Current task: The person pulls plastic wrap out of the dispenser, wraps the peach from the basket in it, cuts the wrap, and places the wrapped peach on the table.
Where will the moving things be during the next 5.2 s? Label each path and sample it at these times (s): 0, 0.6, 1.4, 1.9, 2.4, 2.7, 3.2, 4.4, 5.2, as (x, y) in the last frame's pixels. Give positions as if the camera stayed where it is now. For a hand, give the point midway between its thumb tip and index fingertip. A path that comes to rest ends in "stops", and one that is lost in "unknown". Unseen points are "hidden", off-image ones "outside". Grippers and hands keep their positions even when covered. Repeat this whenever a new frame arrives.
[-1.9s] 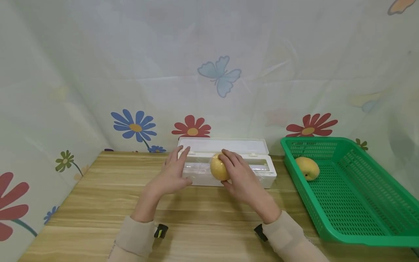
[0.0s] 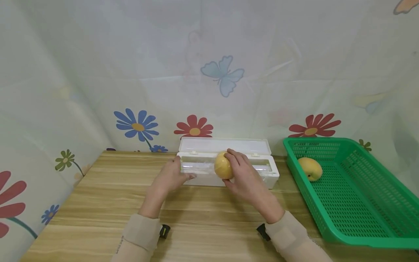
yellow-red peach: (224, 166) (225, 168) (226, 175) (228, 179) (228, 186) (229, 190) (230, 198) (233, 222) (235, 239)
clear plastic wrap sheet: (221, 171) (222, 173) (222, 175) (225, 178) (225, 183) (226, 186) (228, 191) (228, 201) (228, 209)
right hand: (227, 167) (227, 169) (229, 175) (231, 180) (231, 186) (231, 190) (232, 198) (233, 222) (230, 239)

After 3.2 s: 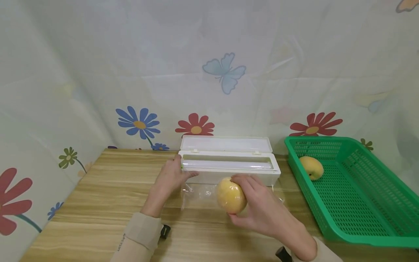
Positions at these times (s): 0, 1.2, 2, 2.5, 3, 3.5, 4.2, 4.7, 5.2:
yellow-red peach: (231, 196) (233, 220) (235, 237) (235, 246) (228, 243) (228, 241) (230, 240) (230, 235) (230, 233)
clear plastic wrap sheet: (228, 189) (229, 199) (229, 207) (229, 212) (230, 208) stops
left hand: (194, 164) (193, 164) (193, 164) (194, 164) (194, 164) (189, 165) (210, 208) (214, 227) (209, 219)
right hand: (233, 196) (234, 220) (230, 236) (231, 243) (224, 243) (226, 241) (228, 240) (228, 234) (230, 228)

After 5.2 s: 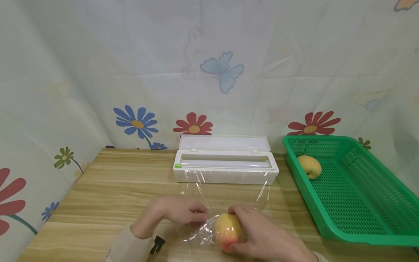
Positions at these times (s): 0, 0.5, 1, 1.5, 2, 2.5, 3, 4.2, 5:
yellow-red peach: (228, 232) (228, 228) (227, 220) (226, 212) (226, 207) (225, 204) (226, 204) (224, 200) (221, 193)
clear plastic wrap sheet: (227, 205) (227, 204) (227, 201) (227, 198) (226, 196) (226, 195) (226, 195) (225, 193) (222, 190)
left hand: (207, 219) (224, 215) (225, 213) (224, 208) (224, 203) (223, 198) (222, 199) (226, 197) (221, 186)
right hand: (228, 228) (231, 220) (231, 215) (229, 214) (230, 207) (229, 202) (229, 203) (227, 199) (226, 194)

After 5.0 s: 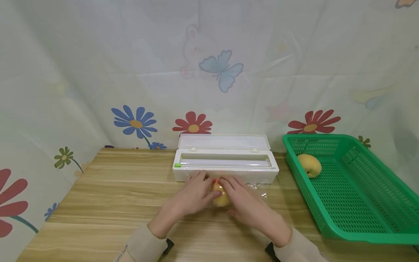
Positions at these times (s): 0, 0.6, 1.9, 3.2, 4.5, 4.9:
yellow-red peach: (221, 193) (223, 191) (223, 190) (231, 189) (228, 212) (228, 206)
clear plastic wrap sheet: (222, 189) (217, 191) (215, 190) (221, 184) (221, 200) (221, 196)
left hand: (221, 186) (205, 169) (188, 164) (192, 165) (194, 165) (195, 164)
right hand: (226, 194) (226, 189) (224, 188) (232, 189) (234, 211) (230, 201)

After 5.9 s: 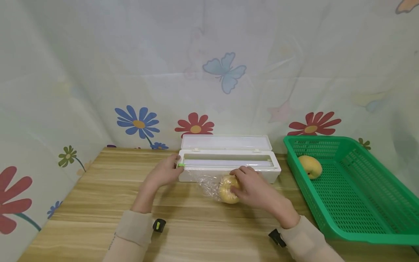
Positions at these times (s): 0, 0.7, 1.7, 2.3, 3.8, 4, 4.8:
yellow-red peach: (230, 189) (231, 202) stops
clear plastic wrap sheet: (222, 186) (223, 196) stops
right hand: (234, 181) (220, 165) (195, 158) (186, 164) (204, 164) (222, 161) (258, 162)

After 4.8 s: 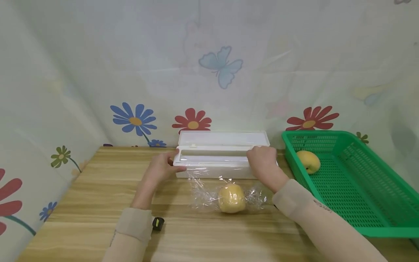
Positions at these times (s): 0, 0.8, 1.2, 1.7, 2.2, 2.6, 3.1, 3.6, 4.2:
yellow-red peach: (231, 198) (231, 198) (228, 198) (228, 202) (227, 206) (226, 206) (225, 199) (224, 198) (222, 192)
clear plastic wrap sheet: (228, 195) (228, 195) (219, 192) (219, 198) (219, 202) (218, 201) (219, 198) (223, 198) (222, 192)
left hand: (186, 158) (186, 158) (186, 158) (187, 158) (186, 158) (189, 150) (221, 186) (226, 194) (226, 188)
right hand: (257, 159) (243, 181) (231, 195) (231, 194) (230, 196) (230, 196) (227, 184) (226, 184) (229, 189)

